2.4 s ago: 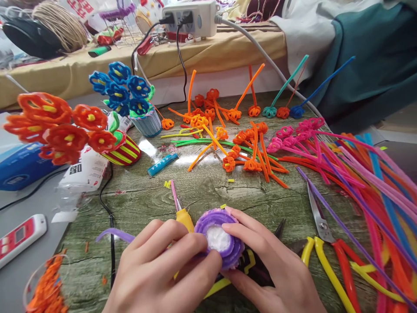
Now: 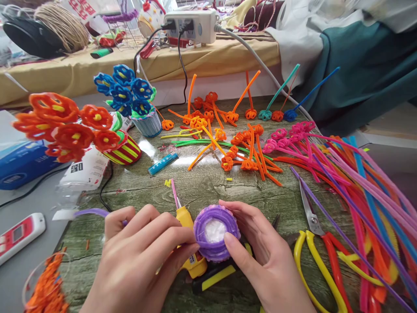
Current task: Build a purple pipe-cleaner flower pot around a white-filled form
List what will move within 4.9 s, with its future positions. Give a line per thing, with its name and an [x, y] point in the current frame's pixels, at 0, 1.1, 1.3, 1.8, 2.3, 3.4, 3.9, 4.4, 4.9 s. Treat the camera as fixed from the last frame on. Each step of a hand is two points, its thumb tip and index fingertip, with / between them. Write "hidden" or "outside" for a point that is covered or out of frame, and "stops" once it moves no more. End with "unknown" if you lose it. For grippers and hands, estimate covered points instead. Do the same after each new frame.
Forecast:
purple pipe-cleaner pot with white filling: [216, 232] [212, 228] [210, 227] [216, 221] [217, 225] [220, 222] [218, 224] [221, 228] [218, 228]
long purple pipe cleaner: [103, 213] [113, 198] [112, 202] [128, 211] [128, 209] [135, 189] [126, 198] [134, 184] [129, 190]
left hand: [185, 234]/[193, 242] [194, 228]/[197, 241] [196, 227]/[199, 239] [206, 232]/[215, 241] [197, 232]/[202, 232] [209, 223]/[208, 236] [202, 223]/[207, 229] [213, 229]/[203, 243] [213, 228]/[200, 245]
right hand: [224, 235]/[223, 208] [206, 239]/[217, 199] [208, 242]/[214, 196] [223, 231]/[218, 195] [222, 228]/[214, 197] [218, 241]/[220, 195] [223, 227]/[217, 194] [211, 242]/[224, 195] [224, 245]/[222, 220]

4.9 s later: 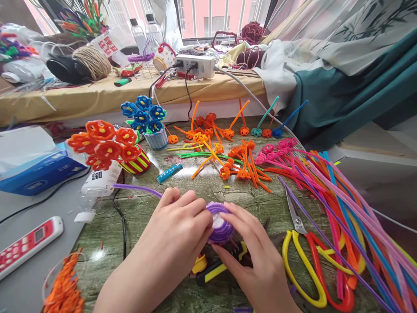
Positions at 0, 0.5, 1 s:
long purple pipe cleaner: [151, 191] [149, 194] [138, 207]
left hand: [215, 221]/[205, 236] [212, 220]/[204, 235] [208, 217]/[208, 224]
right hand: [223, 238]/[221, 216] [217, 236]/[214, 211] [219, 236]/[214, 211]

